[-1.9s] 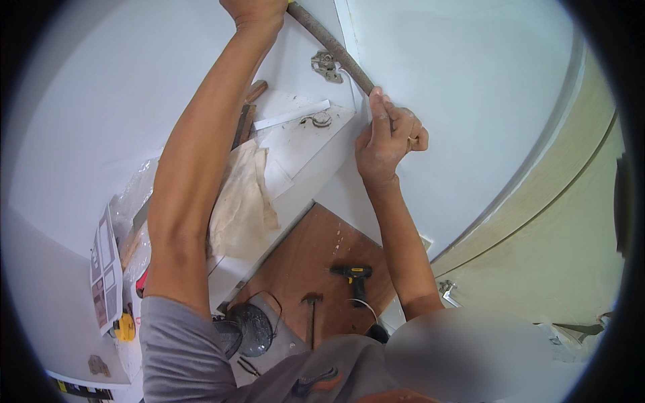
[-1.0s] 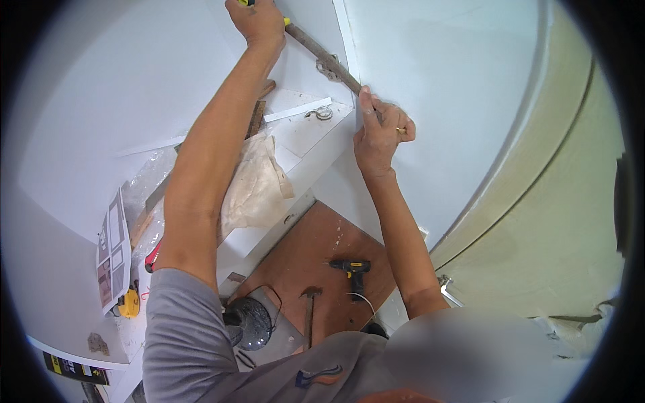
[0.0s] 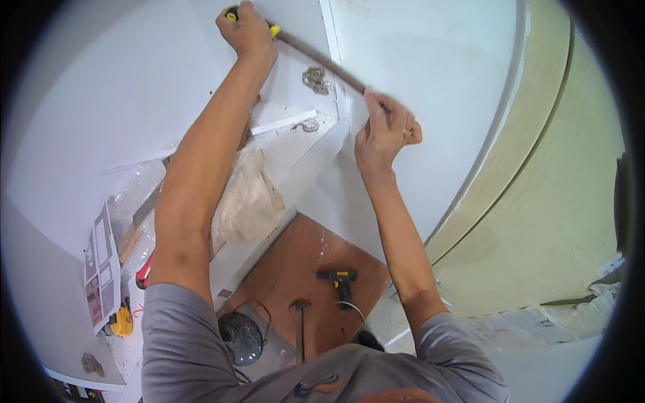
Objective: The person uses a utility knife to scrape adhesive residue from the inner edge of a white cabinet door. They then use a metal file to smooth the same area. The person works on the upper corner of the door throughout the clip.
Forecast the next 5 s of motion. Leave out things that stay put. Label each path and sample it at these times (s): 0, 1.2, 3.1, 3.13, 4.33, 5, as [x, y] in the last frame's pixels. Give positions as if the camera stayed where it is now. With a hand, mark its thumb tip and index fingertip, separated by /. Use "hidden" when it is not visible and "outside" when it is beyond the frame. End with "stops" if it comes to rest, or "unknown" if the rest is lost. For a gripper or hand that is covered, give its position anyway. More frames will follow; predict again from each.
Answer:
metal file with yellow and black handle: [312, 53] [309, 68] [304, 80] [303, 80] [303, 72] [290, 62]
left hand: [250, 6]/[239, 8] [255, 15]/[246, 14] [246, 25]/[243, 24] [245, 27]/[243, 26] [243, 30]/[240, 29] [220, 32]/[222, 32]
right hand: [375, 118]/[363, 92] [364, 130]/[356, 115] [361, 136]/[352, 121] [361, 135]/[352, 121] [368, 134]/[354, 112] [362, 139]/[356, 122]

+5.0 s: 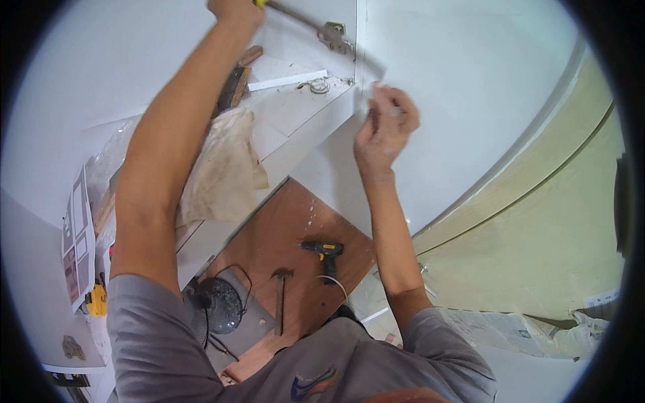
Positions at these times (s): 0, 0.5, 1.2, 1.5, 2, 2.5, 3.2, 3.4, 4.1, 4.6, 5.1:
metal file with yellow and black handle: [299, 17] [336, 5] [357, 8] [359, 13] [337, 8] [336, 10] outside outside [317, 10] [318, 9] outside
right hand: [373, 109]/[370, 90] [373, 106]/[350, 81] [383, 137]/[374, 130] [388, 100]/[356, 75] [371, 87]/[366, 85] [395, 98]/[363, 79] [382, 90]/[361, 66] [376, 83]/[354, 64] [385, 77]/[389, 52] [370, 73]/[379, 59] [354, 60]/[367, 66]

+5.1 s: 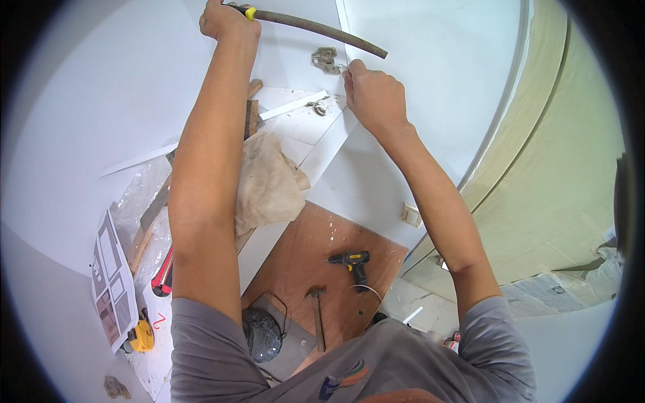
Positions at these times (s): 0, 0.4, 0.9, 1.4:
metal file with yellow and black handle: [301, 23] [302, 29] [309, 36] [308, 39]
left hand: outside/[222, 2] outside/[226, 5] [234, 9]/[226, 14] [235, 7]/[229, 11]
right hand: [348, 77]/[360, 80] [348, 115]/[358, 110] [377, 70]/[376, 62] [378, 74]/[373, 71]

